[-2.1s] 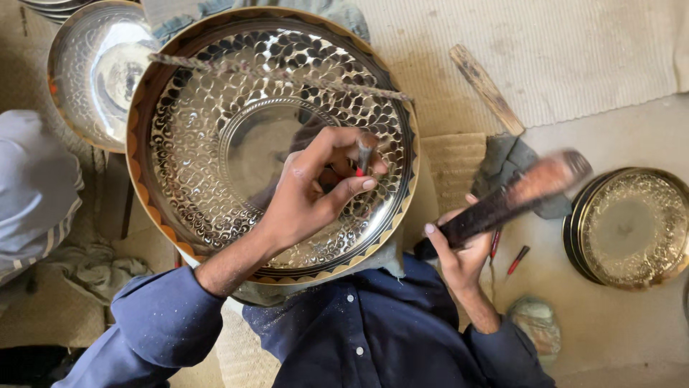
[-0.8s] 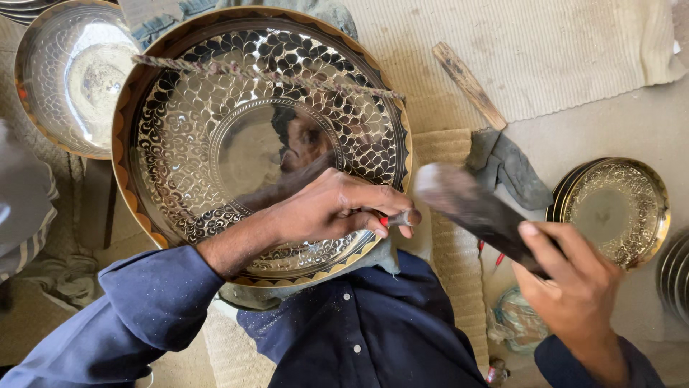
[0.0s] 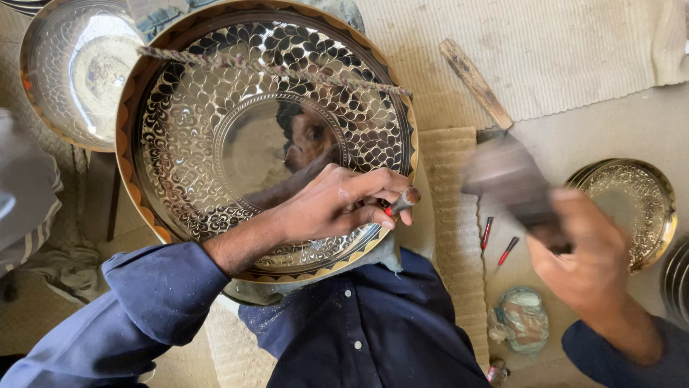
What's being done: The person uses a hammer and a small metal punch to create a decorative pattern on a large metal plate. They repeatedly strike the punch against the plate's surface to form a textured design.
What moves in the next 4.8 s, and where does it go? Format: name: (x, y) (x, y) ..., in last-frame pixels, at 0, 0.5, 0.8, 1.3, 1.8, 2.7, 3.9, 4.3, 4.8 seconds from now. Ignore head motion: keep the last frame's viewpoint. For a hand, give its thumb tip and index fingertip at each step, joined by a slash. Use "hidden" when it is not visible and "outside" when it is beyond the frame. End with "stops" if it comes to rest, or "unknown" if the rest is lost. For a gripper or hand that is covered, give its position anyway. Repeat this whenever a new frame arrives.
small metal punch with red band: (401, 204) (397, 204) (398, 204) (394, 207) (400, 197) (394, 193) (398, 187) (400, 187) (394, 180)
dark wooden mallet: (519, 194) (493, 197) (559, 160) (488, 197) (645, 172) (486, 175) (542, 114) (529, 123) (490, 189)
left hand: (389, 220)/(410, 193) (385, 217)/(407, 191) (384, 215)/(409, 189) (388, 217)/(406, 193) (393, 213)/(410, 187) (395, 207)/(407, 175) (394, 207)/(404, 175) (391, 204)/(407, 174) (394, 205)/(400, 157)
right hand: (525, 231)/(525, 191) (548, 226)/(554, 177) (551, 218)/(565, 167) (546, 221)/(548, 168) (570, 204)/(598, 198) (533, 199)/(520, 138) (538, 184)/(536, 123) (526, 187)/(539, 113) (425, 206)/(452, 190)

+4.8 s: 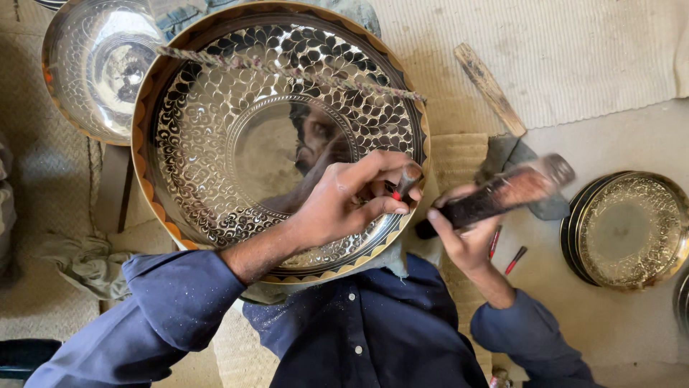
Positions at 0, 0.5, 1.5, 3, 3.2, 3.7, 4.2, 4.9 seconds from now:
small metal punch with red band: (404, 184) (403, 187) (401, 179) (403, 181) (388, 169) (395, 174) (388, 168) (389, 166)
dark wooden mallet: (498, 196) (612, 202) (510, 119) (502, 117) (500, 112) (557, 104) (475, 119) (503, 87)
left hand: (402, 209)/(411, 161) (399, 203)/(417, 165) (398, 200)/(406, 156) (397, 199)/(399, 168) (393, 186)/(391, 154) (393, 193)/(395, 153) (392, 188)/(385, 147) (389, 186)/(380, 144)
right hand: (432, 210)/(460, 195) (552, 187)/(578, 188) (531, 188)/(534, 101) (528, 180)/(527, 115) (519, 175)/(541, 96) (523, 169)/(529, 151) (521, 169)/(504, 103) (528, 166)/(502, 89)

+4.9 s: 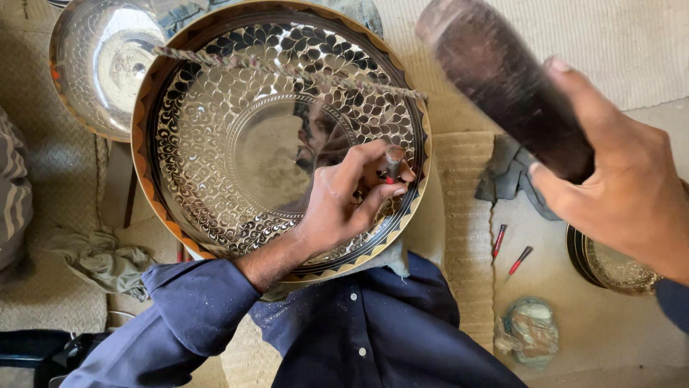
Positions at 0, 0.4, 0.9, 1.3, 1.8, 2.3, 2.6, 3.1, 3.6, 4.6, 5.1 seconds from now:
small metal punch with red band: (392, 168) (393, 170) (394, 170) (382, 161) (433, 196) (438, 228) (439, 228) (442, 226) (436, 225) (439, 228) (444, 231)
dark wooden mallet: (508, 88) (513, 87) (469, 124) (475, 135) (512, 229) (577, 290) (607, 335) (595, 269) (508, 250) (517, 244) (599, 258)
left hand: (393, 188)/(384, 146) (395, 189)/(384, 147) (396, 189)/(388, 149) (392, 183)/(386, 146) (423, 214)/(465, 182) (414, 239)/(465, 225) (415, 236)/(464, 222) (417, 235)/(469, 219) (417, 236)/(469, 223) stops
right hand: (534, 169)/(507, 90) (538, 158)/(520, 83) (538, 158)/(521, 76) (493, 187)/(510, 113) (457, 257)/(483, 243) (492, 283)/(539, 283) (513, 286)/(612, 306) (525, 276)/(625, 267) (522, 265)/(564, 254) (540, 263)/(568, 240) (546, 267)/(594, 242)

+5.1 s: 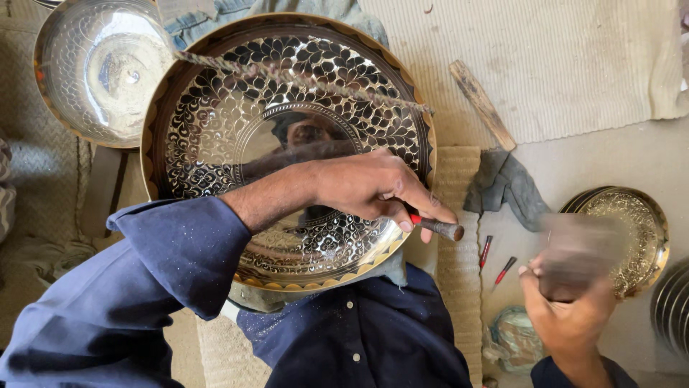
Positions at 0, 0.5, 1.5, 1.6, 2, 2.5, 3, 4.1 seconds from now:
small metal punch with red band: (435, 225) (436, 222) (319, 185) (270, 198) (256, 228) (251, 238) (242, 235) (251, 209)
dark wooden mallet: (576, 259) (591, 256) (508, 252) (508, 230) (533, 139) (464, 127) (478, 147) (489, 236)
left hand: (411, 230)/(460, 220) (412, 231)/(463, 216) (325, 205)/(328, 169) (293, 217)/(278, 185) (286, 228)/(253, 214) (270, 224)/(251, 213) (262, 230)/(241, 213) (258, 236)/(249, 192)
right hand: (527, 268)/(573, 242) (537, 257)/(579, 246) (434, 238)/(469, 218) (435, 236)/(464, 210) (438, 194)/(464, 169) (416, 195)/(444, 184) (427, 207)/(455, 194) (416, 243)/(425, 247)

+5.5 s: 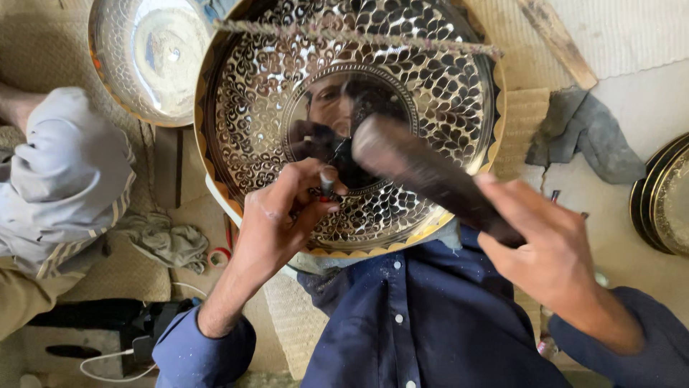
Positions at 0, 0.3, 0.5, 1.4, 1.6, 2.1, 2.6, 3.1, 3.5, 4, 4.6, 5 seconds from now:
small metal punch with red band: (326, 188) (335, 192) (335, 193) (337, 188) (338, 188) (341, 187) (337, 194) (307, 177) (323, 179) (328, 179) stops
dark wooden mallet: (436, 180) (577, 126) (424, 188) (447, 162) (441, 167) (433, 179) (423, 186) (465, 166) (441, 166) (424, 153) stops
left hand: (331, 204)/(324, 173) (335, 209)/(333, 177) (335, 209)/(333, 176) (330, 201)/(335, 174) (329, 202)/(335, 174) (330, 203)/(339, 170) (328, 203)/(336, 174) (327, 186)/(298, 163) (339, 187)/(316, 161) (340, 186)/(324, 169) (336, 189)/(322, 170) (340, 185)/(327, 166)
right hand: (482, 229)/(487, 170) (483, 220)/(549, 161) (477, 225)/(460, 176) (477, 223)/(465, 166) (476, 225)/(469, 165) (482, 215)/(465, 164) (477, 219)/(473, 163) (496, 199)/(521, 153) (511, 173)/(478, 148) (505, 163)/(456, 142) (492, 159)/(441, 136) (492, 158)/(439, 139)

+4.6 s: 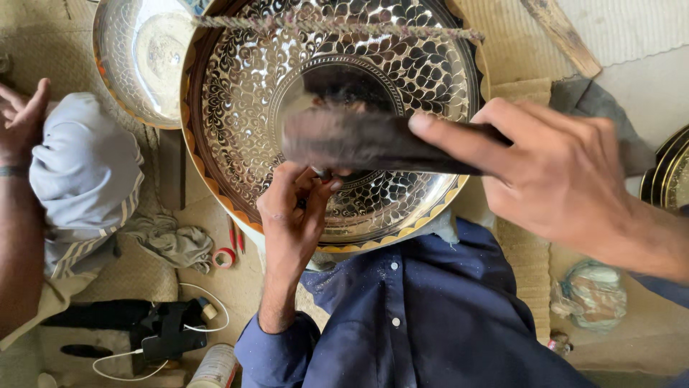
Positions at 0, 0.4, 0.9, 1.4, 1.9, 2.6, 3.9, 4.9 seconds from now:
small metal punch with red band: (322, 172) (322, 173) (316, 164) (338, 175) (340, 172) (333, 186) (338, 178) (340, 179)
dark wooden mallet: (415, 142) (412, 142) (431, 86) (455, 135) (427, 142) (443, 165) (440, 156) (447, 136)
left hand: (330, 181)/(314, 162) (333, 176)/(319, 157) (329, 179)/(313, 156) (336, 185)/(339, 166) (340, 185)/(343, 161) (343, 189)/(342, 169) (335, 189)/(343, 164) (336, 191)/(344, 159)
right hand: (485, 143)/(426, 119) (485, 142)/(424, 123) (485, 152)/(457, 99) (513, 156)/(531, 109) (494, 174)/(460, 127) (500, 165)/(461, 133) (509, 174)/(479, 130) (482, 189)/(465, 131)

